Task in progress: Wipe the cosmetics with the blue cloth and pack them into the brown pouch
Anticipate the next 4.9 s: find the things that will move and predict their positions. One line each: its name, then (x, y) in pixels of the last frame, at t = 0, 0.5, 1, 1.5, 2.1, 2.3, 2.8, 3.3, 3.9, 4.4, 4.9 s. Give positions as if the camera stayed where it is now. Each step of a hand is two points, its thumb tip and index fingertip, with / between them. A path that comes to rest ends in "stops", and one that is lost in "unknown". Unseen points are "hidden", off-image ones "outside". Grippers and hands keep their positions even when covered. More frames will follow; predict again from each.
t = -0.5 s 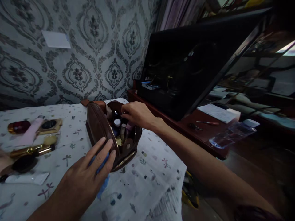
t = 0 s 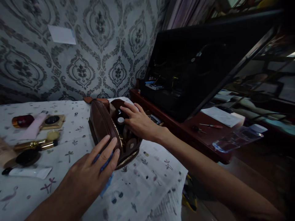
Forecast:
blue cloth: (105, 177) (105, 179) (104, 179) (104, 176) (104, 181) (104, 182) (106, 181) (100, 151) (99, 155) (75, 171) (48, 154)
left hand: (99, 164)/(118, 151) (102, 164)/(119, 151) (104, 163)/(118, 151) (105, 164)/(118, 151) (105, 163)/(118, 151) (105, 163)/(118, 151) (106, 162)/(119, 151) (101, 159)/(121, 144) (102, 162)/(122, 147) (67, 166)/(84, 154) (36, 157)/(50, 143)
right hand: (126, 124)/(123, 124) (128, 116)/(123, 113) (135, 117)/(127, 115) (129, 113)/(127, 115) (128, 118)/(126, 116) (133, 114)/(130, 114) (129, 116)/(128, 120) (126, 141)/(125, 141) (132, 154)/(130, 151) (122, 161)/(117, 161) (55, 183)/(55, 191)

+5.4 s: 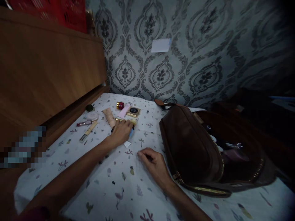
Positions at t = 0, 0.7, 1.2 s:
blue cloth: (130, 133) (93, 117) (86, 124)
left hand: (126, 130)/(132, 127) (94, 121)/(93, 118) (91, 124)/(89, 122)

